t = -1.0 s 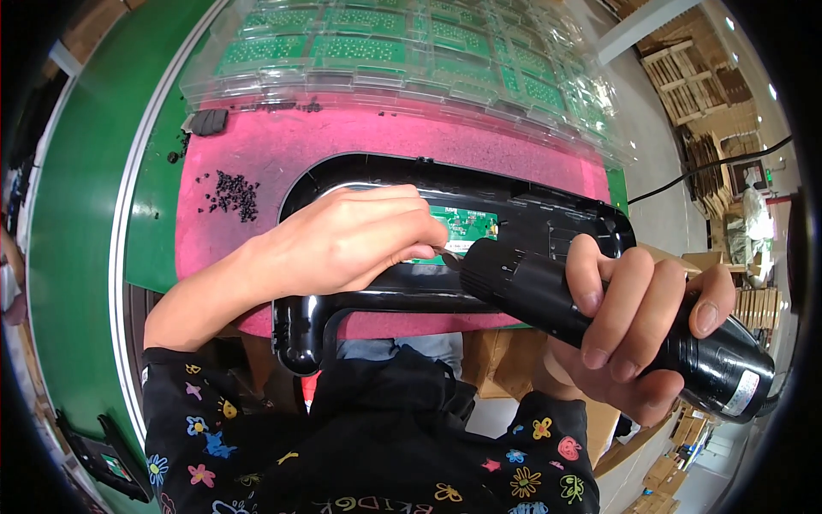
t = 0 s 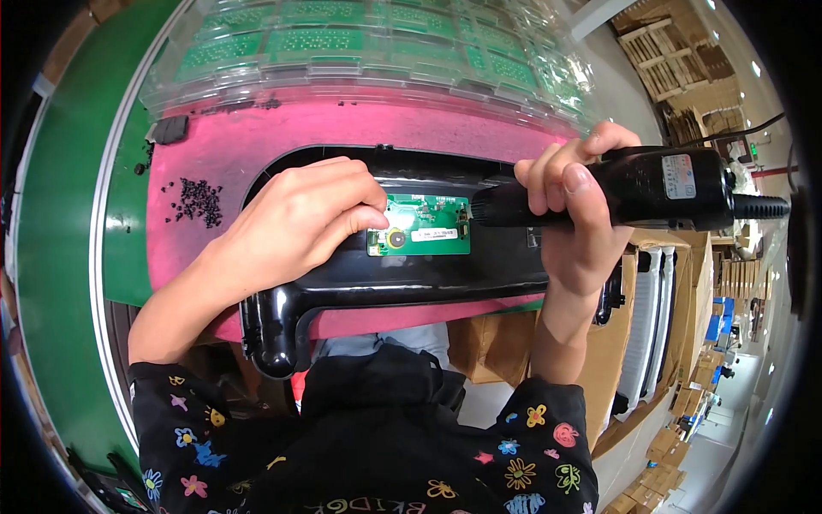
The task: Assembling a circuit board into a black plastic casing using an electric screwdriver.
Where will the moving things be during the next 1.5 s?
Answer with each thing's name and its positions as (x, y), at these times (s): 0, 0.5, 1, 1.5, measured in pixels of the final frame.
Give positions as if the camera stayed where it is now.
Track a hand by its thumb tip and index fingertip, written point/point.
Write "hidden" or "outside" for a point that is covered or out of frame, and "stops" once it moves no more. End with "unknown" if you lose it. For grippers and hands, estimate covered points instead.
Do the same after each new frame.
black electric screwdriver: (616, 190) (598, 183) (593, 240) (570, 285)
left hand: (376, 217)/(365, 207) (369, 246)/(361, 232) (380, 241)/(376, 223) (384, 267)/(371, 232)
right hand: (566, 167)/(592, 135) (547, 170)/(557, 137) (640, 269)/(673, 180) (658, 359)/(712, 253)

